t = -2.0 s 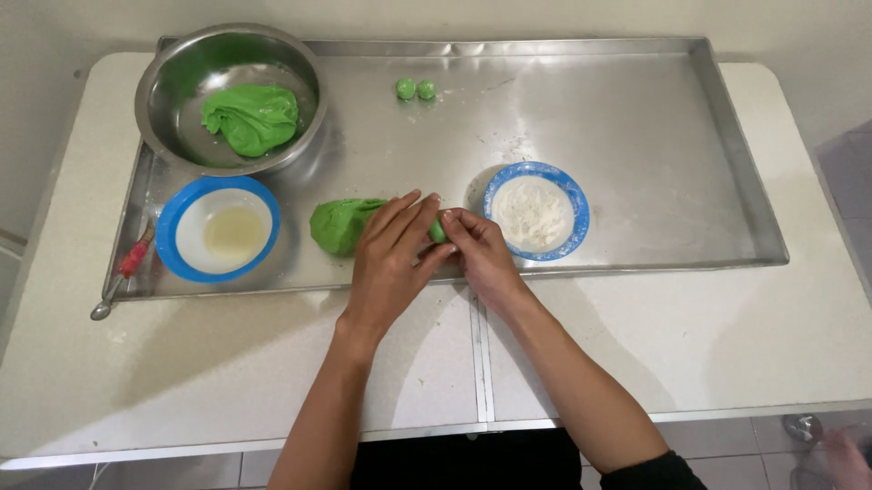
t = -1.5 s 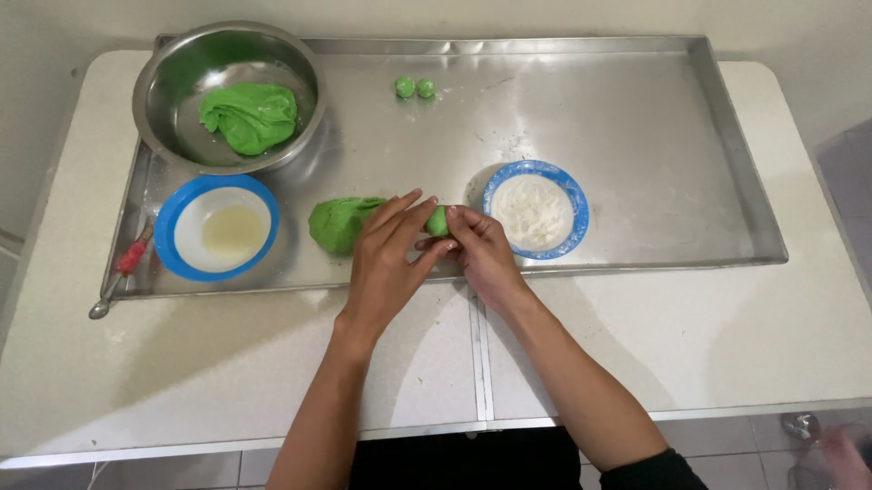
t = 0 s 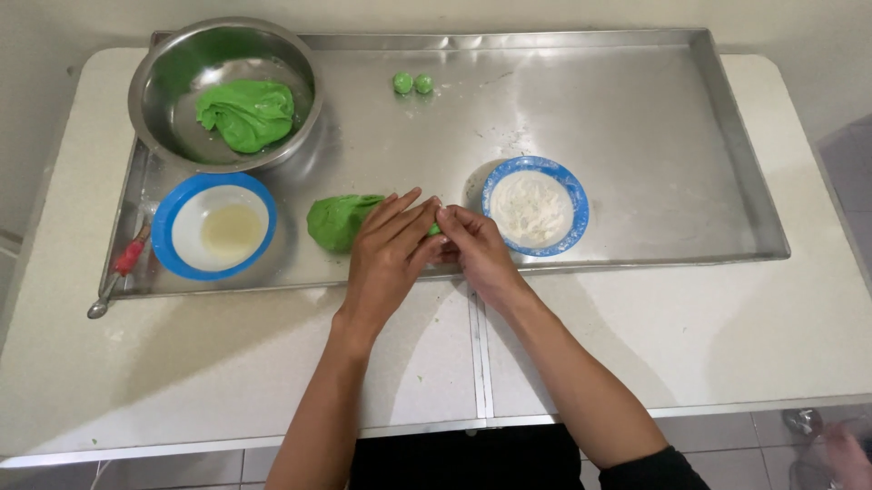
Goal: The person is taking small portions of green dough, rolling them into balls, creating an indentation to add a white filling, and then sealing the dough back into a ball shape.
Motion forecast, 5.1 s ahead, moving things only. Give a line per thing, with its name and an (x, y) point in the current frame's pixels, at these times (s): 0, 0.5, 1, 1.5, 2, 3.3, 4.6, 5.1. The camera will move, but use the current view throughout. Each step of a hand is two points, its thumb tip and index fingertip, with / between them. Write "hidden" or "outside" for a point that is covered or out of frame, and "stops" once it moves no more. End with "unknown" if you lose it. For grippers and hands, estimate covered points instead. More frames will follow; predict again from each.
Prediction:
left hand: (448, 240)/(443, 203) (457, 250)/(438, 193) (458, 245)/(437, 189) (457, 245)/(435, 188) (449, 236)/(425, 180) (433, 228)/(438, 186) (446, 248)/(444, 203) (441, 244)/(439, 206)
right hand: (442, 209)/(427, 223) (436, 210)/(421, 217) (439, 201)/(418, 215) (444, 206)/(421, 213) (438, 215)/(421, 211) (449, 199)/(417, 225) (447, 205)/(414, 239) (434, 210)/(411, 221)

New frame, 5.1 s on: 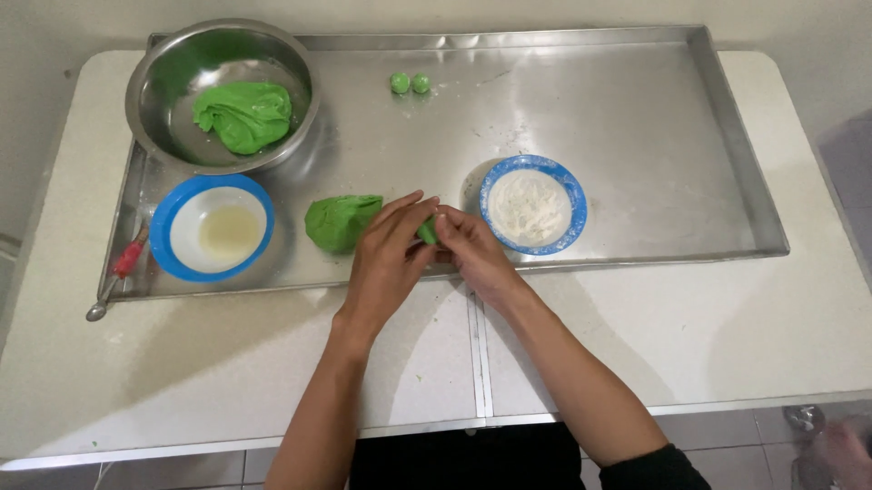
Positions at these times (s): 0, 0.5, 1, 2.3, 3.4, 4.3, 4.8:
right hand: (432, 208)/(410, 219) (427, 216)/(415, 214) (435, 205)/(414, 213) (454, 198)/(422, 226) (434, 203)/(413, 209) (428, 221)/(423, 217) (431, 211)/(418, 213)

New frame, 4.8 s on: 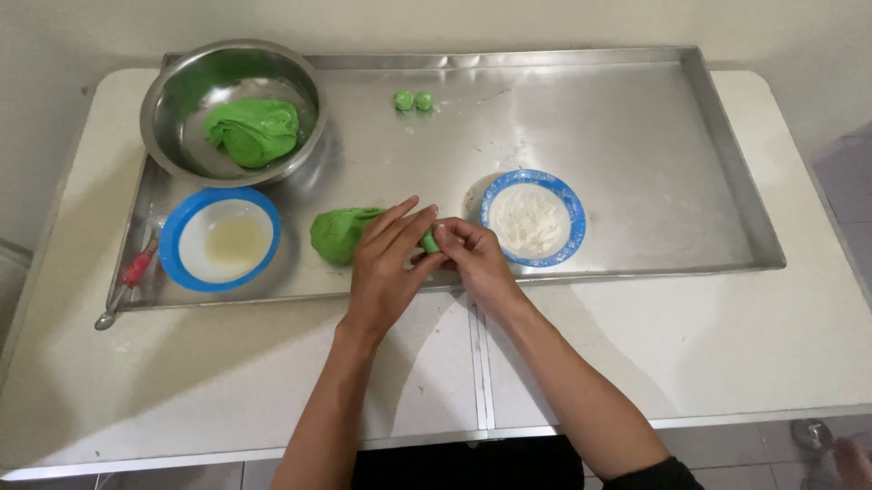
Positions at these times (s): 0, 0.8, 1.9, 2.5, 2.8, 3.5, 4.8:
right hand: (433, 222)/(420, 225) (439, 215)/(420, 226) (443, 215)/(421, 236) (436, 217)/(418, 239) (449, 216)/(427, 233) (459, 206)/(423, 226) (447, 218)/(430, 240)

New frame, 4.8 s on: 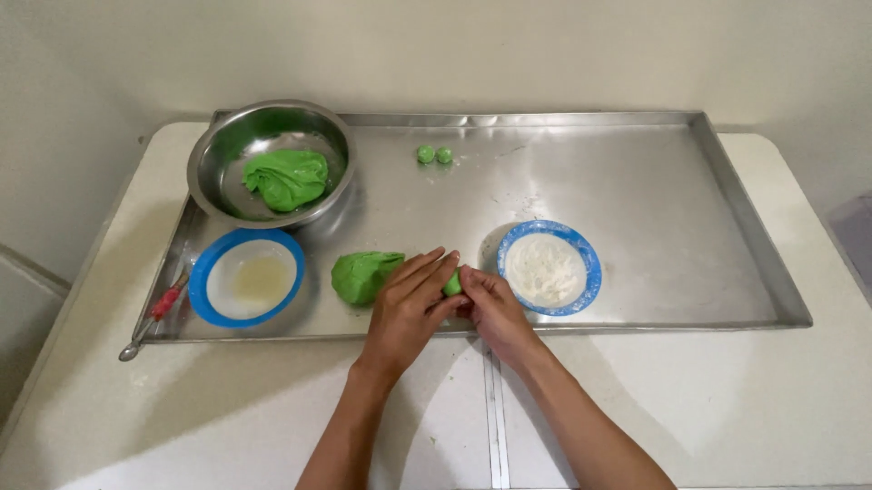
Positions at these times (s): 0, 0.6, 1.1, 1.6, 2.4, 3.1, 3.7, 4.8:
left hand: (465, 297)/(460, 256) (456, 290)/(449, 257) (461, 293)/(450, 251) (455, 283)/(452, 252) (437, 269)/(441, 255) (454, 288)/(453, 246) (461, 294)/(454, 244) (464, 297)/(455, 250)
right hand: (463, 264)/(445, 285) (460, 268)/(445, 268) (463, 262)/(441, 265) (464, 268)/(450, 253) (461, 271)/(452, 255) (460, 269)/(447, 255) (453, 267)/(433, 269) (458, 265)/(437, 278)

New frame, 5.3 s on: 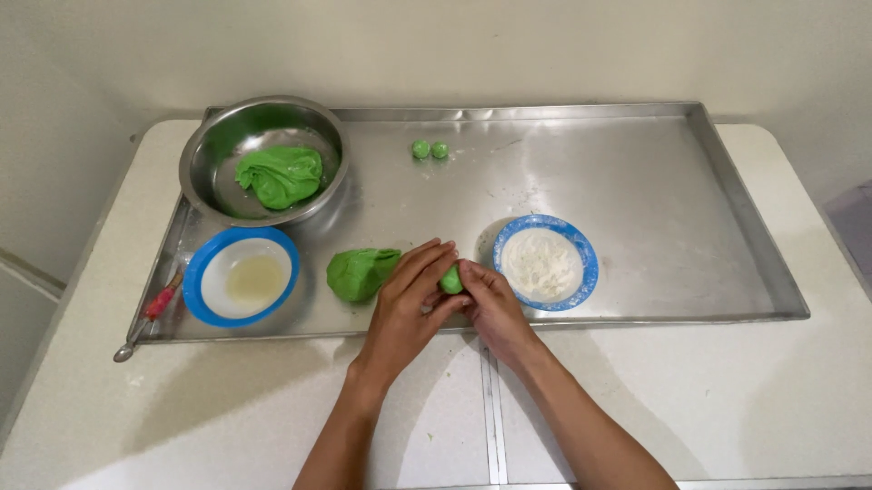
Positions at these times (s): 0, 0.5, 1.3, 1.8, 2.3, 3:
right hand: (455, 259)/(432, 268) (461, 256)/(431, 260) (447, 265)/(426, 265) (462, 259)/(436, 278) (471, 257)/(442, 285) (456, 261)/(438, 268)

